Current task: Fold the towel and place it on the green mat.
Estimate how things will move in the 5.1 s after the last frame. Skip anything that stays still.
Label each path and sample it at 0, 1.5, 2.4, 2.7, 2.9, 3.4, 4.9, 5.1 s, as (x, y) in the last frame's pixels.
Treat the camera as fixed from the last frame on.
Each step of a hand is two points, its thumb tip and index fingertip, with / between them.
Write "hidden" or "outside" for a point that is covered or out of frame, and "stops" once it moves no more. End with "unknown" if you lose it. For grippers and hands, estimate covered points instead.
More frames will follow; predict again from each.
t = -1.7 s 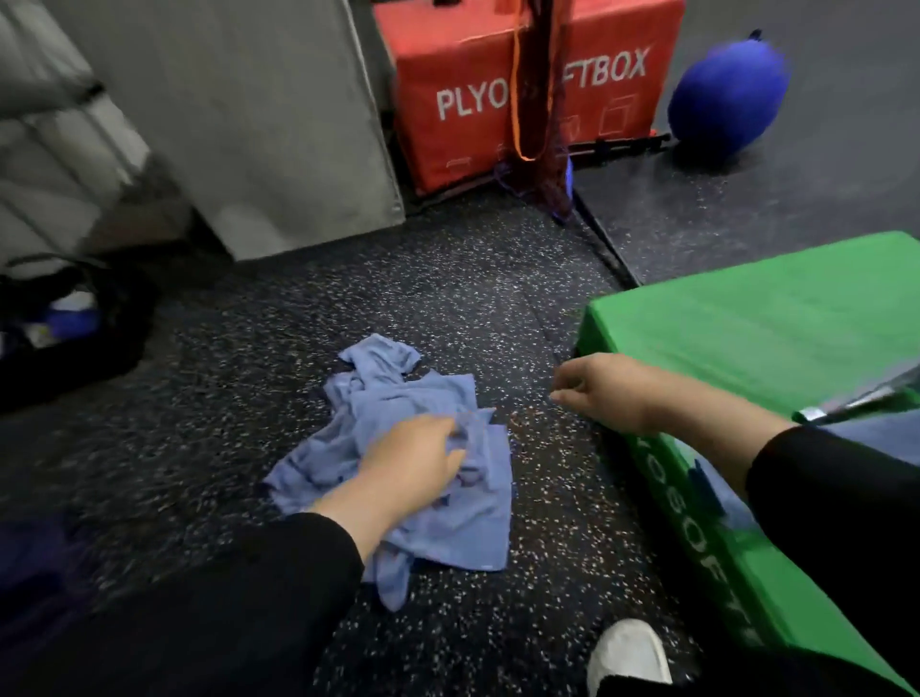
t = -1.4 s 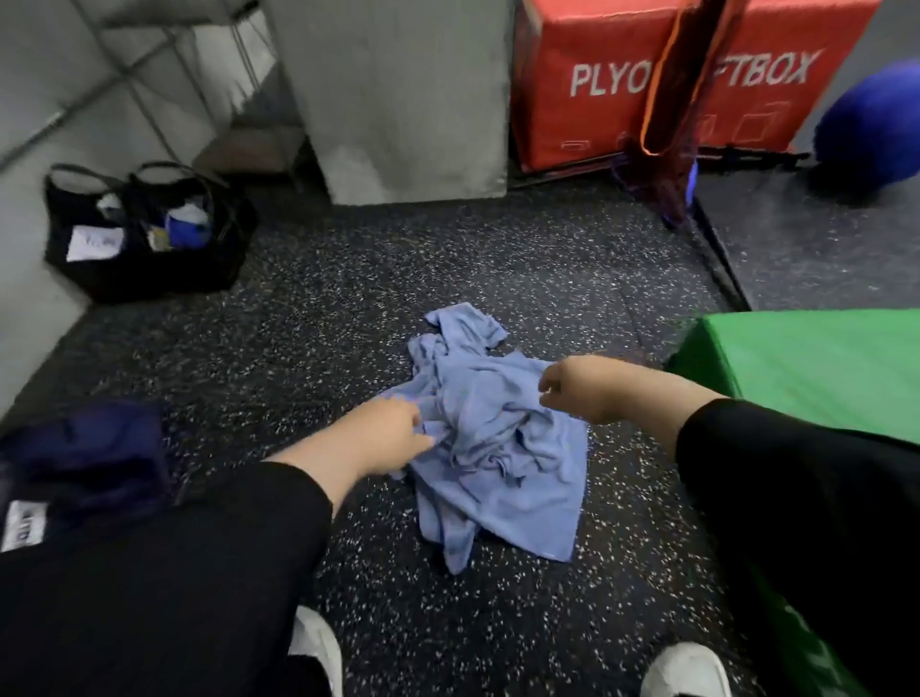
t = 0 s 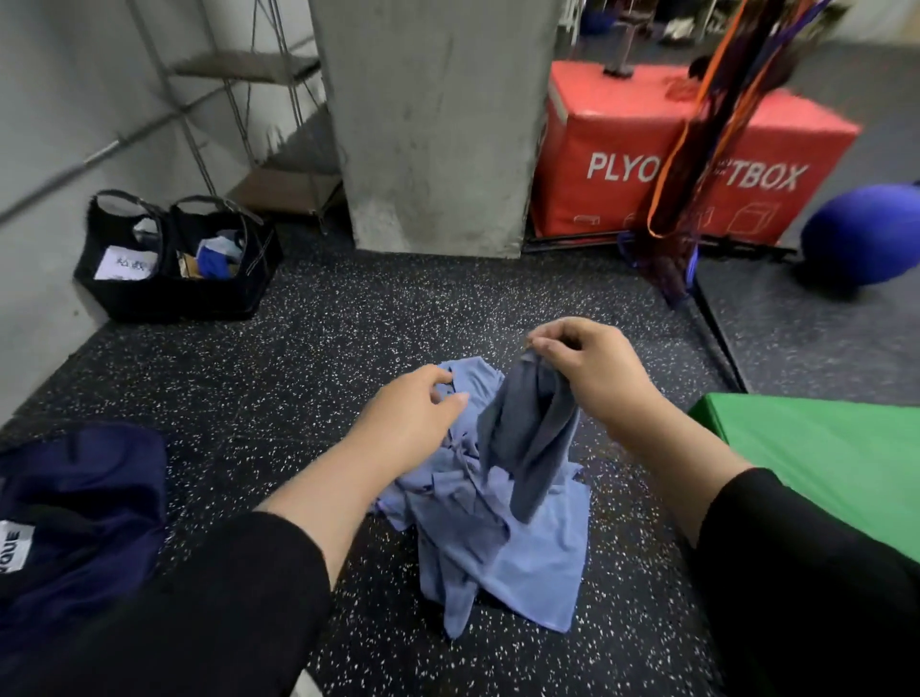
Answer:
blue towel with printed logo: (529, 428) (512, 497) (495, 492) (501, 453) (502, 480) (506, 444) (497, 473) (487, 469)
left hand: (465, 389)/(455, 371) (474, 427)/(471, 440) (468, 419)/(432, 435) (477, 421)/(480, 434) (490, 421)/(496, 407) (465, 352)/(432, 390) (490, 409)/(479, 407) (507, 414)/(472, 433)
right hand: (537, 337)/(531, 343) (537, 375)/(541, 395) (548, 377)/(553, 385) (497, 423)/(488, 348) (503, 421)/(510, 425) (544, 396)/(531, 384) (523, 442)/(554, 436) (505, 435)/(534, 423)

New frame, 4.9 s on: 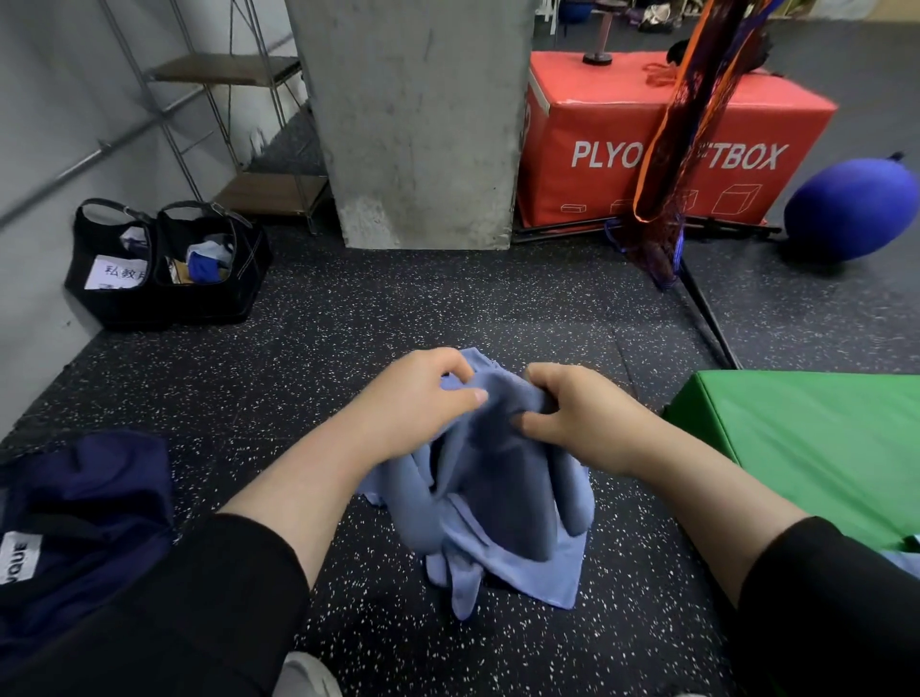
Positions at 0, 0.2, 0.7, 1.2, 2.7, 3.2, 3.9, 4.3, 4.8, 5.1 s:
blue towel with printed logo: (496, 457) (486, 454) (497, 465) (483, 456) (514, 457) (507, 470) (515, 440) (490, 443) (485, 446) (476, 444)
left hand: (485, 391)/(474, 390) (501, 395)/(469, 415) (442, 370)/(426, 384) (423, 354)/(414, 353) (496, 373)/(515, 342) (506, 417)/(506, 409) (395, 442)/(391, 457) (332, 424)/(329, 428) (321, 408)/(355, 393) (327, 378)/(336, 384)
right hand: (518, 421)/(548, 413) (501, 415)/(528, 402) (512, 433)/(561, 429) (514, 392)/(543, 411) (550, 373)/(520, 381) (538, 391)/(533, 395) (598, 349)/(590, 350) (607, 359)/(597, 362) (632, 389)/(638, 401) (634, 388)/(632, 388)

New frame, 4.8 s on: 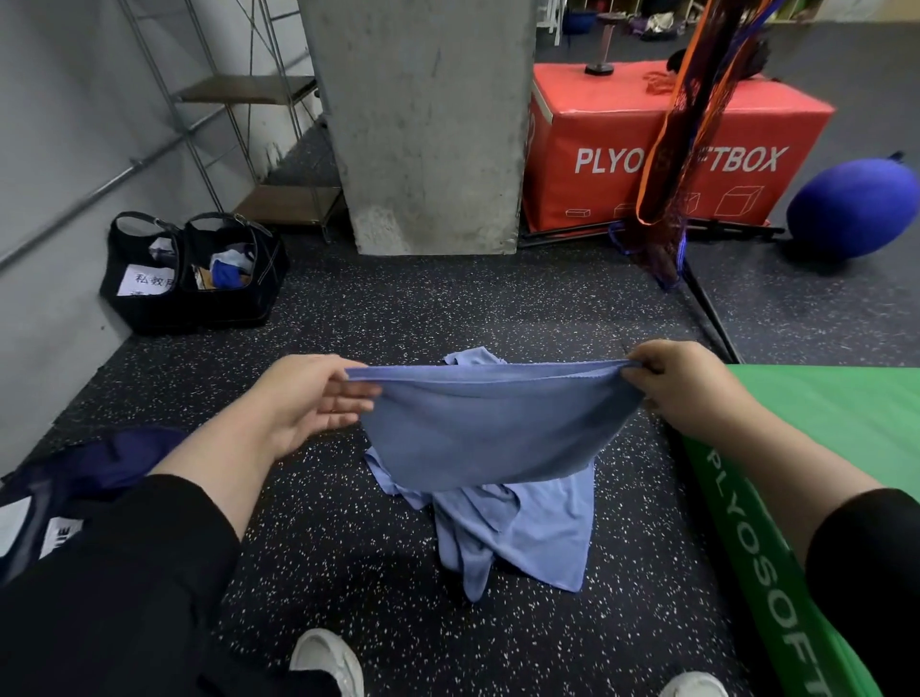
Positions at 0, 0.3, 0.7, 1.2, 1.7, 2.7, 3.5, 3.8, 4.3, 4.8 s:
blue towel with printed logo: (492, 423) (484, 421) (470, 397) (442, 443) (466, 463) (497, 434) (482, 431) (489, 447) (482, 436) (510, 397)
left hand: (345, 389)/(375, 377) (350, 363)/(358, 368) (325, 326)/(342, 340) (466, 358)/(462, 359) (489, 370)/(481, 360) (380, 396)/(371, 408) (460, 342)/(447, 377) (489, 355)/(478, 379) (479, 352)/(456, 388) (484, 339)/(469, 374)
right hand: (625, 371)/(631, 381) (627, 370)/(625, 369) (620, 369)/(619, 374) (544, 408)/(550, 363) (471, 396)/(479, 392) (591, 347)/(574, 362) (525, 364)/(519, 380) (505, 375)/(490, 389) (503, 368)/(499, 392) (542, 357)/(518, 354)

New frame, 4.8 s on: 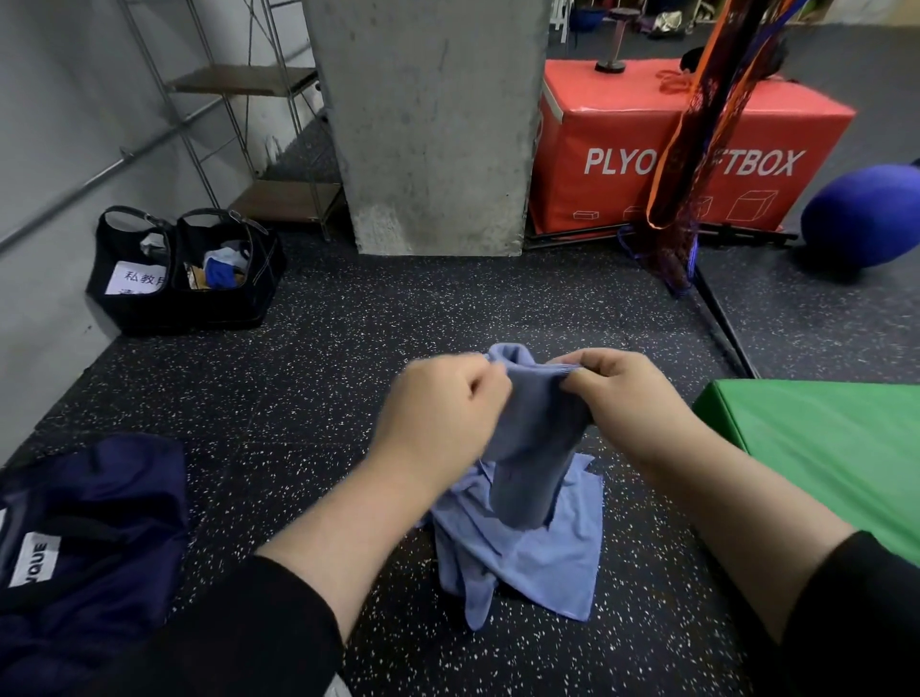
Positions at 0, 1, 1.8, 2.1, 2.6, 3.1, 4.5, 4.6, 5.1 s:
blue towel with printed logo: (529, 431) (503, 449) (488, 450) (495, 440) (538, 441) (565, 440) (852, 546) (919, 609) outside
left hand: (502, 367)/(482, 404) (468, 398)/(461, 410) (479, 398)/(516, 386) (487, 371)/(490, 342) (537, 474)/(534, 440) (515, 515)/(520, 489) (662, 507)/(659, 500) (730, 546)/(723, 540) outside/(912, 657)
right hand: (564, 384)/(537, 381) (536, 394)/(520, 398) (497, 403)/(487, 394) (546, 379)/(510, 367) (562, 331)/(549, 326) (654, 322)/(638, 314) outside outside outside

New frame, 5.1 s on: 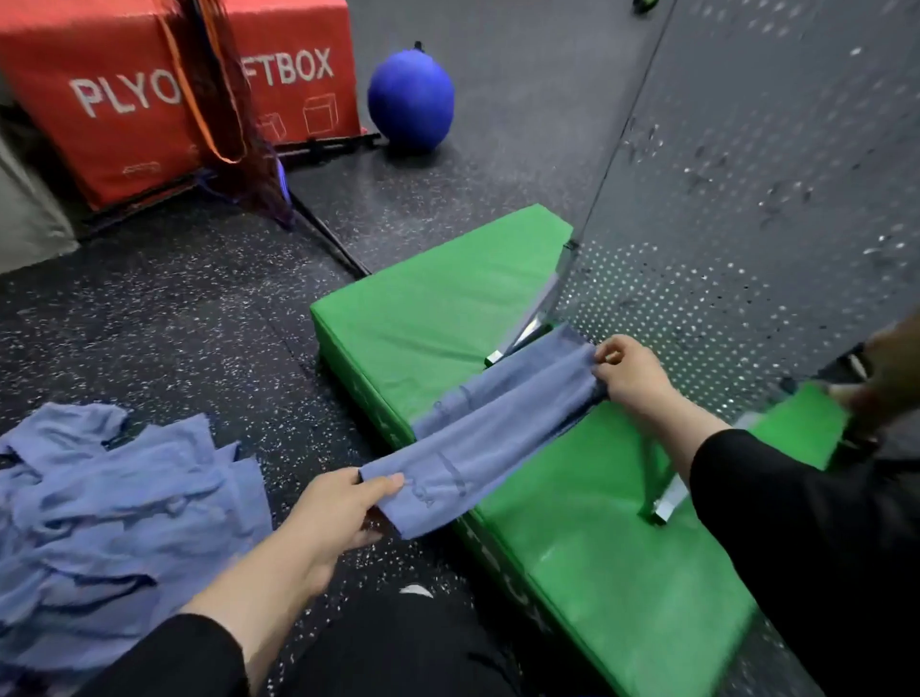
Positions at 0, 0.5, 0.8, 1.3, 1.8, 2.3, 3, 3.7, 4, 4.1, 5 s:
blue towel with printed logo: (489, 443) (531, 452) (527, 451) (528, 452) (428, 514) hidden hidden hidden hidden hidden hidden
blue towel with printed logo: (101, 510) (101, 510) (101, 510) (101, 510) (101, 510) (101, 510) (115, 514) (15, 484) (31, 542) (18, 549) (73, 524)
left hand: (403, 481)/(403, 485) (467, 500)/(461, 502) (455, 485)/(448, 509) (486, 513)/(483, 496) (178, 473)/(175, 481) outside outside outside outside outside outside
right hand: (601, 371)/(598, 365) (612, 391)/(602, 388) (594, 391)/(598, 382) (556, 417)/(562, 415) (235, 433)/(250, 431) (81, 559)/(90, 531) (67, 563)/(81, 560) outside outside outside outside

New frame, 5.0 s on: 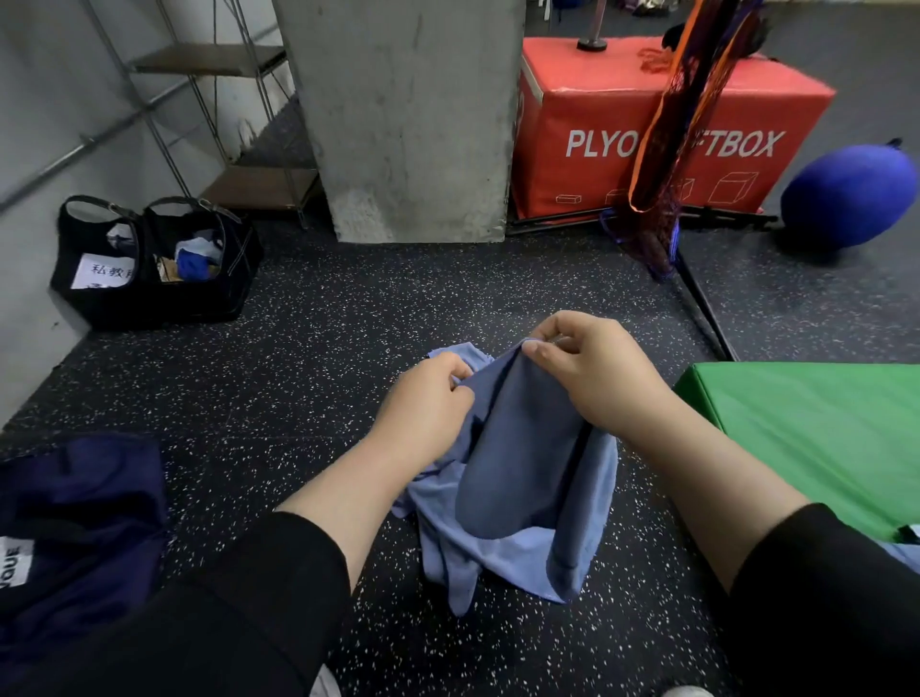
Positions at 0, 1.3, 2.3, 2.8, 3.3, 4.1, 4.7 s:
blue towel with printed logo: (529, 453) (514, 458) (493, 425) (496, 442) (482, 426) (486, 446) (482, 492)
left hand: (456, 390)/(473, 390) (499, 371)/(507, 361) (419, 334)/(421, 305) (414, 337)/(407, 358) (429, 348)/(444, 318) (481, 348)/(477, 357) (528, 388)/(527, 417)
right hand: (526, 341)/(537, 358) (499, 363)/(513, 391) (512, 369)/(522, 384) (517, 387)/(566, 399) (532, 353)/(523, 366) (521, 362)/(508, 382) (519, 350)/(508, 375)

